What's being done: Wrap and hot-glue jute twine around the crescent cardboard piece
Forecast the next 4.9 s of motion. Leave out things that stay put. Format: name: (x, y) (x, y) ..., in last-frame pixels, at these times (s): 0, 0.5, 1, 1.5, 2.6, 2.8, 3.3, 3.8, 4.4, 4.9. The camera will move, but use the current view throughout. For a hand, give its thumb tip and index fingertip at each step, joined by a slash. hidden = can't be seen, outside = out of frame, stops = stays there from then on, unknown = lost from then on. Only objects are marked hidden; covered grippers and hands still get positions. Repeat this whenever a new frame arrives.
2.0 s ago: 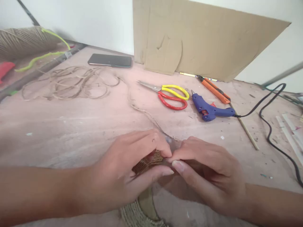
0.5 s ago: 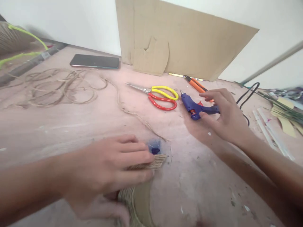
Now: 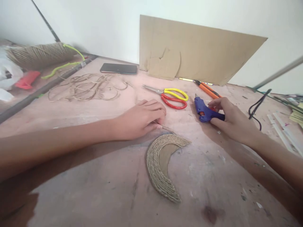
blue hot glue gun: (205, 112) (190, 122) (188, 120) stops
loose length of jute twine: (135, 95) (130, 102) (131, 100) (134, 101) (132, 101) (132, 101) (134, 100) (136, 100) (134, 102) (136, 101)
left hand: (162, 125)/(159, 127) (160, 152)/(154, 160) (159, 163)/(152, 164) (159, 161)/(148, 161) (154, 148)/(141, 155) (155, 146)/(141, 155) (156, 157)/(143, 160) (156, 165)/(151, 166) (155, 164)/(151, 164) (162, 171)/(155, 166)
right hand: (210, 118)/(208, 109) (198, 127)/(189, 119) (178, 162)/(176, 158) (183, 152)/(184, 156) (200, 127)/(207, 147) (197, 130)/(207, 148) (177, 163)/(172, 150) (181, 160)/(184, 171) (187, 154)/(172, 152) (178, 162)/(175, 163)

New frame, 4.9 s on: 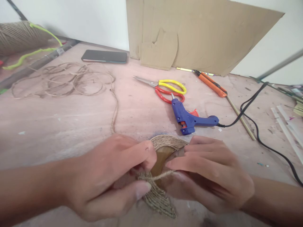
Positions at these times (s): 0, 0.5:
twine-covered cardboard crescent: (155, 170) (158, 156)
left hand: (153, 188)/(143, 182) (148, 177)/(141, 173)
right hand: (174, 171)/(170, 174) (206, 110)/(198, 104)

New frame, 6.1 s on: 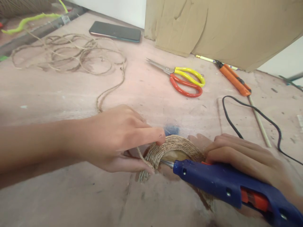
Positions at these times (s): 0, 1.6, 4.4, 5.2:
twine-covered cardboard crescent: (175, 149) (177, 150) (168, 148) (170, 144)
blue hot glue gun: (232, 187) (263, 198) (243, 85) (224, 101)
left hand: (159, 165)/(157, 151) (153, 164)/(165, 150) (143, 161)/(135, 168) (159, 158)/(140, 176)
right hand: (220, 173)/(209, 169) (240, 182)/(242, 181) (230, 95)/(235, 90) (193, 142)/(191, 127)

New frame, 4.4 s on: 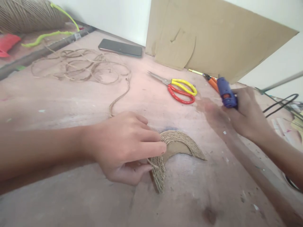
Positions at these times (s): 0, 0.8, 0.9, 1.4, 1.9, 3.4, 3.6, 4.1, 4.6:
twine-covered cardboard crescent: (169, 145) (171, 141) (170, 141) (170, 151) (168, 150) (165, 155) stops
blue hot glue gun: (227, 95) (211, 107) stops
loose length of jute twine: (127, 91) (130, 91) (131, 92) (131, 92) (132, 94) (133, 93) stops
left hand: (149, 157)/(143, 163) (163, 152)/(148, 168) (164, 153)/(147, 167) (171, 150)/(154, 161) (171, 153)/(152, 159) (161, 151)/(155, 161) (160, 151)/(156, 159) (157, 148)/(152, 157) (159, 147)/(151, 159)
right hand: (218, 102)/(222, 98) (189, 141)/(187, 128) (190, 146)/(190, 139) (181, 163)/(176, 170) (169, 176)/(177, 167) (178, 177)/(178, 171) (179, 177)/(178, 173) (178, 174)/(176, 168) (179, 176)/(177, 174)

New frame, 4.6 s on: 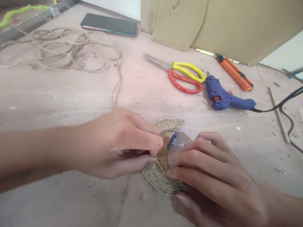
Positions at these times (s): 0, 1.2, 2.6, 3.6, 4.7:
twine-covered cardboard crescent: (159, 160) (157, 158) (159, 163) (156, 175) (158, 176)
left hand: (153, 150)/(141, 167) (152, 149)/(148, 152) (147, 151)/(141, 161) (155, 158)/(145, 164) (153, 156)/(141, 163)
right hand: (178, 183)/(175, 182) (183, 182)/(167, 172) (180, 177)/(173, 180) (189, 182)/(171, 183) (183, 185)/(175, 183)

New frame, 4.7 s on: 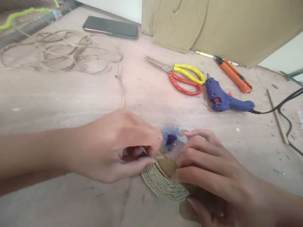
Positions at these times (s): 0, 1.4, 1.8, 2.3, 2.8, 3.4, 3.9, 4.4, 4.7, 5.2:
twine-covered cardboard crescent: (160, 177) (158, 176) (157, 177) (158, 175) (154, 179) (158, 176) (155, 173) (153, 176) stops
blue hot glue gun: (223, 99) (223, 99) (223, 99) (223, 99) (223, 99) (221, 99) (222, 127) (225, 197) (224, 199) (220, 196)
loose length of jute twine: (121, 86) (121, 87) (119, 87) (121, 84) (121, 82) (117, 81) (120, 82) stops
left hand: (155, 158)/(143, 164) (153, 154)/(144, 162) (153, 156)/(145, 163) (156, 154)/(147, 161) (163, 151)/(154, 157) (159, 183)/(159, 160) (155, 161)/(144, 160) (156, 161)/(138, 161) (153, 156)/(136, 163) (155, 166)/(147, 161)
right hand: (185, 185)/(176, 184) (178, 200)/(164, 180) (178, 198)/(161, 179) (175, 205)/(168, 183) (170, 218)/(164, 199) (227, 109)/(219, 98) unknown

